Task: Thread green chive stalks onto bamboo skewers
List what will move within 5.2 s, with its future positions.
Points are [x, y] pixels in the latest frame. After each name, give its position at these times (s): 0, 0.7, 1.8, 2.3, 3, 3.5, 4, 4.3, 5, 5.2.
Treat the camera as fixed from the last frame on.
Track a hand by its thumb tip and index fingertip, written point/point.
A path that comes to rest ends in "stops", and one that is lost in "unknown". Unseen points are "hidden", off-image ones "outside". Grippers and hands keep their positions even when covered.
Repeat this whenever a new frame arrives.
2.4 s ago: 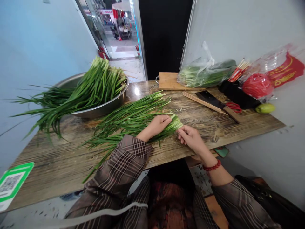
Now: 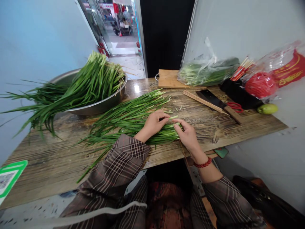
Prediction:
left hand: [168, 119]/[171, 119] [169, 121]/[172, 122] [161, 116]/[165, 115] [168, 119]/[170, 121] [168, 119]/[171, 119] [168, 119]/[171, 120] [169, 121]/[171, 122] [170, 123]/[172, 125] [156, 115]/[157, 112] [154, 115]/[156, 117]
right hand: [175, 125]/[172, 121] [175, 126]/[176, 115] [175, 125]/[174, 122] [175, 126]/[174, 122] [175, 126]/[173, 122] [175, 126]/[173, 122] [176, 126]/[177, 115] [175, 126]/[176, 122] stops

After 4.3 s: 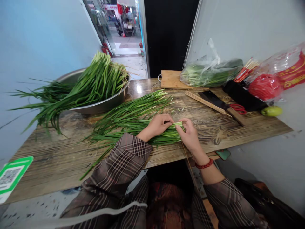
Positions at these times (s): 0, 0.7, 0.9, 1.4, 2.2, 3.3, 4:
left hand: [172, 123]/[174, 126] [158, 115]/[159, 112] [156, 115]/[158, 117] [166, 120]/[167, 118] [169, 120]/[171, 121] [171, 121]/[173, 122] [171, 121]/[173, 122]

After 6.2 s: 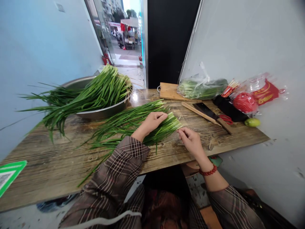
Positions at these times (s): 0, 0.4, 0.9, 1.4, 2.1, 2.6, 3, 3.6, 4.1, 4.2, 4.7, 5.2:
skewered bunch of green chives: [159, 130] [159, 131] [160, 133] [161, 136] [160, 137] [157, 136] [158, 137] [159, 136] [161, 136] stops
single green chive stalk: hidden hidden hidden hidden hidden hidden hidden [158, 118] [165, 123] [166, 123] stops
left hand: [169, 116]/[162, 122] [169, 117]/[160, 123] [171, 120]/[163, 126] [171, 124]/[169, 128] [171, 125]/[169, 128] [152, 112]/[154, 115] [147, 117]/[147, 118] [158, 119]/[161, 118] [166, 122]/[169, 121] [167, 123]/[170, 122] stops
right hand: [180, 131]/[177, 134] [179, 131]/[178, 137] [178, 132]/[178, 138] [174, 123]/[174, 121] [172, 122]/[172, 126] [174, 125]/[172, 129] [173, 126]/[171, 129] [173, 126]/[171, 127] [173, 127]/[170, 126] stops

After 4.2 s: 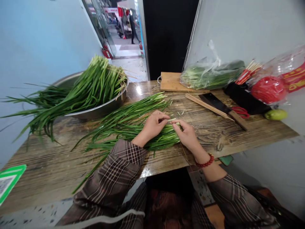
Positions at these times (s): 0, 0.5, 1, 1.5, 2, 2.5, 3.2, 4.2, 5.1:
skewered bunch of green chives: [159, 138] [160, 138] [161, 139] [161, 139] [160, 140] [161, 141] [152, 134] [129, 146] [217, 84]
left hand: [167, 121]/[170, 120] [167, 122]/[168, 123] [168, 122]/[169, 122] [167, 123]/[169, 123] [167, 124]/[169, 124] [171, 124]/[173, 127] [162, 114]/[164, 119] [168, 137]/[165, 113] [119, 122]/[126, 93]
right hand: [173, 125]/[170, 124] [173, 126]/[169, 124] [174, 126]/[169, 123] [174, 126]/[169, 124] [174, 126]/[172, 119] [177, 122]/[173, 123] [177, 132]/[173, 131] [160, 115]/[160, 111] outside

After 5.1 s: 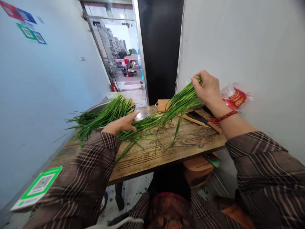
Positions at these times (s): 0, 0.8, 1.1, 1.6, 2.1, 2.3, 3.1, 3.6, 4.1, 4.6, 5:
skewered bunch of green chives: [180, 104] [161, 96] [111, 87] [117, 106] [112, 109] stops
bundle of bamboo skewers: [195, 121] [195, 121] [195, 121] [195, 121] [195, 121] [195, 121] [187, 115] [170, 125] stops
left hand: [134, 129]/[139, 112] [153, 106]/[157, 98] [110, 96]/[110, 92] [120, 113]/[108, 108] unknown
right hand: [194, 78]/[194, 80] [179, 74]/[173, 78] [177, 107]/[176, 106] [179, 130]/[179, 128] [180, 130]/[179, 128] [183, 128]/[181, 127] [186, 118]/[189, 118] [172, 128]/[175, 131] [171, 131]/[175, 135] [170, 131]/[171, 135] [169, 132]/[173, 136]

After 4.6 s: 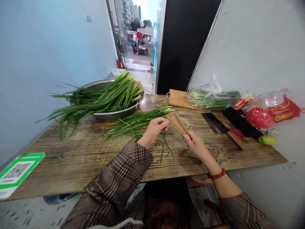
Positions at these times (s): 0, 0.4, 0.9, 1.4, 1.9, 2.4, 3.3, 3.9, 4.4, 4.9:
bundle of bamboo skewers: [182, 128] [182, 129] [187, 129] [210, 134] [216, 137] stops
single bamboo skewer: hidden hidden [171, 125] [163, 120] [171, 127] [196, 126] [193, 127] [190, 129] [191, 134] [195, 160]
loose pile of green chives: [138, 122] [138, 122] [138, 122] [138, 122] [138, 122] [150, 117] [146, 120] [143, 121] [141, 123] [141, 123]
left hand: [171, 122]/[169, 124] [173, 125]/[170, 128] [164, 120]/[163, 122] [154, 114]/[153, 116] [164, 118]/[162, 119] [152, 118]/[151, 112] [167, 115]/[166, 114] [165, 120]/[166, 118] [168, 123]/[170, 123] [171, 127]/[172, 128]
right hand: [184, 135]/[185, 140] [184, 136]/[186, 142] [189, 137]/[192, 142] [209, 133]/[209, 130] [170, 125]/[166, 126] [194, 111]/[189, 112] [191, 114]/[185, 114] [188, 116]/[182, 116] [185, 117]/[181, 112] [183, 135]/[178, 130]

